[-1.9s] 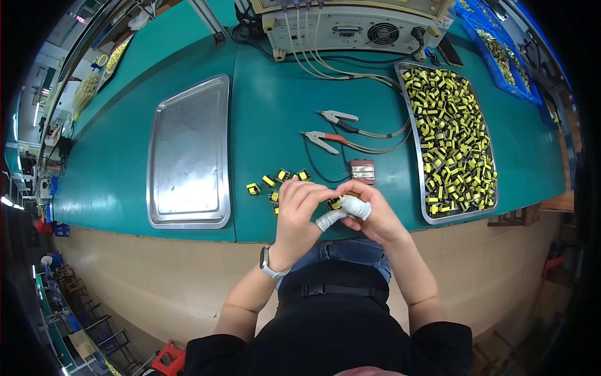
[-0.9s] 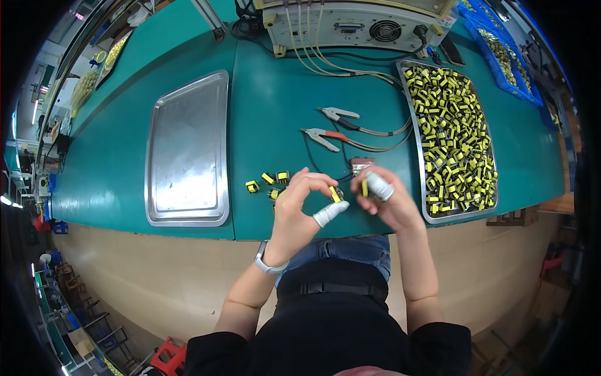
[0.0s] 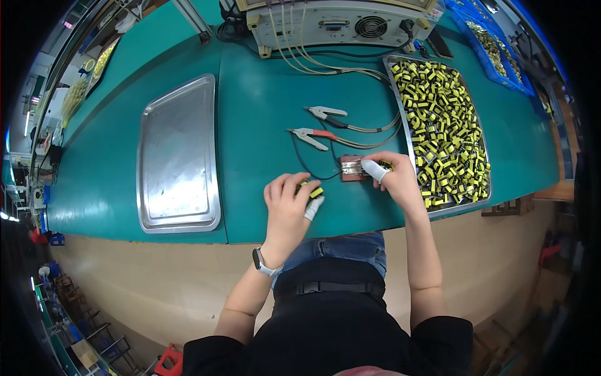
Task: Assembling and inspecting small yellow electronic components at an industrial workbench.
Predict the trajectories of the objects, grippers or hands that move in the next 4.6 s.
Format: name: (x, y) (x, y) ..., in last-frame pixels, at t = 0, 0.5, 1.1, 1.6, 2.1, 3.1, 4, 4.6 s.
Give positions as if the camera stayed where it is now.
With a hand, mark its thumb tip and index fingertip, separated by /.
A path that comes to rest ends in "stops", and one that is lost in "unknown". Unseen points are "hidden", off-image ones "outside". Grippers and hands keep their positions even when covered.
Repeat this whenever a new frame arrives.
small yellow and black transformer: (316, 193) (328, 199) (361, 180) (368, 168) (373, 177) hidden hidden hidden
small yellow and black transformer: hidden hidden (321, 193) (328, 193) (362, 171) (350, 193) hidden hidden
small yellow and black transformer: hidden hidden hidden hidden (309, 200) (337, 205) (367, 180) (374, 177)
small yellow and black transformer: hidden hidden hidden hidden hidden (290, 194) (324, 193) (366, 166)
left hand: (317, 201)/(316, 184) (322, 205)/(324, 184) (316, 202)/(323, 182) (324, 202)/(332, 180) (318, 207)/(311, 179) (337, 218)/(342, 180) (327, 203)/(323, 186) (316, 195)/(304, 169)
right hand: (364, 164)/(364, 163) (437, 121)/(448, 108) (359, 188)/(358, 168) (370, 177)/(365, 157) (356, 180)/(355, 164) (338, 199)/(339, 193) (374, 166)/(361, 168) (365, 158)/(364, 164)

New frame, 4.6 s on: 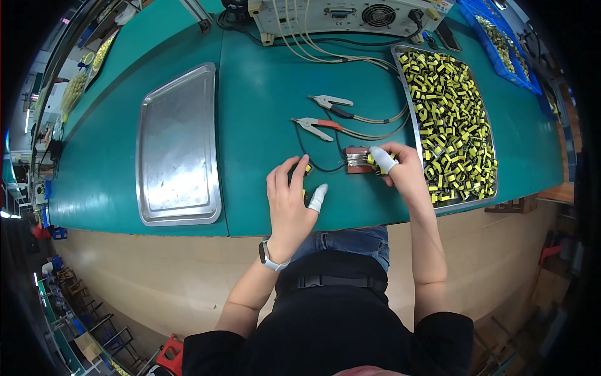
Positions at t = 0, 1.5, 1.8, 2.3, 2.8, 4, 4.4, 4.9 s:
small yellow and black transformer: (307, 168) hidden (323, 182) (325, 183) (320, 182) (373, 163) (345, 194) hidden
small yellow and black transformer: hidden hidden hidden hidden hidden (318, 194) (334, 199) (378, 165)
right hand: (371, 149)/(370, 156) (442, 124)/(457, 106) (340, 309)/(354, 245) (320, 328)/(313, 269) (271, 341)/(238, 319) (372, 153)/(373, 152) (351, 177)/(334, 180) (373, 150)/(375, 152)

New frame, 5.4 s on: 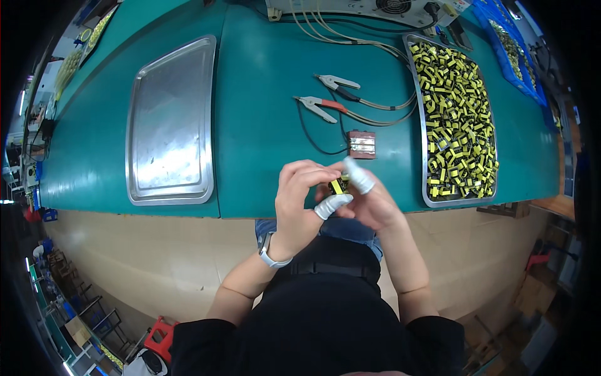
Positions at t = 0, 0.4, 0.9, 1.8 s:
small yellow and black transformer: (337, 186) (379, 142) (378, 142) (365, 168)
small yellow and black transformer: hidden (294, 185) (312, 185) (344, 177)
left hand: (346, 197)/(331, 174) (305, 191)/(300, 172) (322, 194)/(312, 169) (348, 193)/(344, 160)
right hand: (353, 157)/(326, 174) (378, 152)/(378, 142) (378, 155)/(376, 144) (349, 178)/(350, 167)

